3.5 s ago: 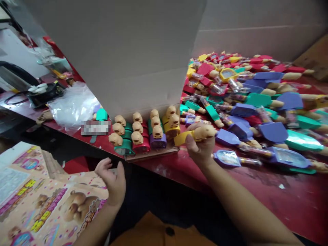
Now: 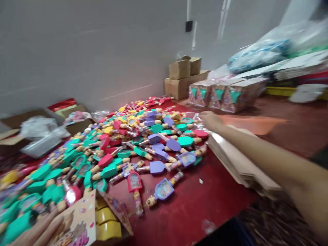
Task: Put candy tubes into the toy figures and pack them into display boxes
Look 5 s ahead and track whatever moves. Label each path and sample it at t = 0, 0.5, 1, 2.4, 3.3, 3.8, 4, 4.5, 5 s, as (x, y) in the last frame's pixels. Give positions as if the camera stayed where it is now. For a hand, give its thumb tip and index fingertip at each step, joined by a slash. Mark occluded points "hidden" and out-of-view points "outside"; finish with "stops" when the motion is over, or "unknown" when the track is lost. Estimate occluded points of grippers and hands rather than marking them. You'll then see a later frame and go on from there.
printed display box with toys: (82, 224) (82, 224) outside outside stops
clear plastic bag: hidden hidden (196, 109) outside outside outside outside outside hidden

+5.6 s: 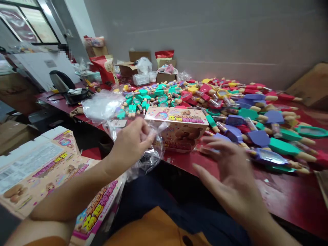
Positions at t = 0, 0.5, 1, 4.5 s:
printed display box with toys: (177, 128) (177, 128) (177, 128) (166, 144)
clear plastic bag: (138, 147) (158, 78) (188, 83) (165, 182)
left hand: (155, 134)/(146, 136) (123, 80)/(124, 85) (151, 77)/(148, 83) (133, 134)/(120, 137)
right hand: (185, 165)/(192, 151) (184, 78)/(189, 78) unknown

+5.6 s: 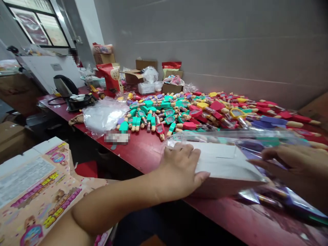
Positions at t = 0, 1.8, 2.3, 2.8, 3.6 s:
printed display box with toys: (215, 167) (203, 170) (203, 170) (205, 167) (203, 167)
clear plastic bag: (225, 165) (202, 160) (193, 166) (188, 156) (194, 167)
left hand: (207, 175)/(197, 153) (168, 131)/(175, 126) unknown
right hand: (255, 162)/(258, 161) (204, 100)/(193, 106) unknown

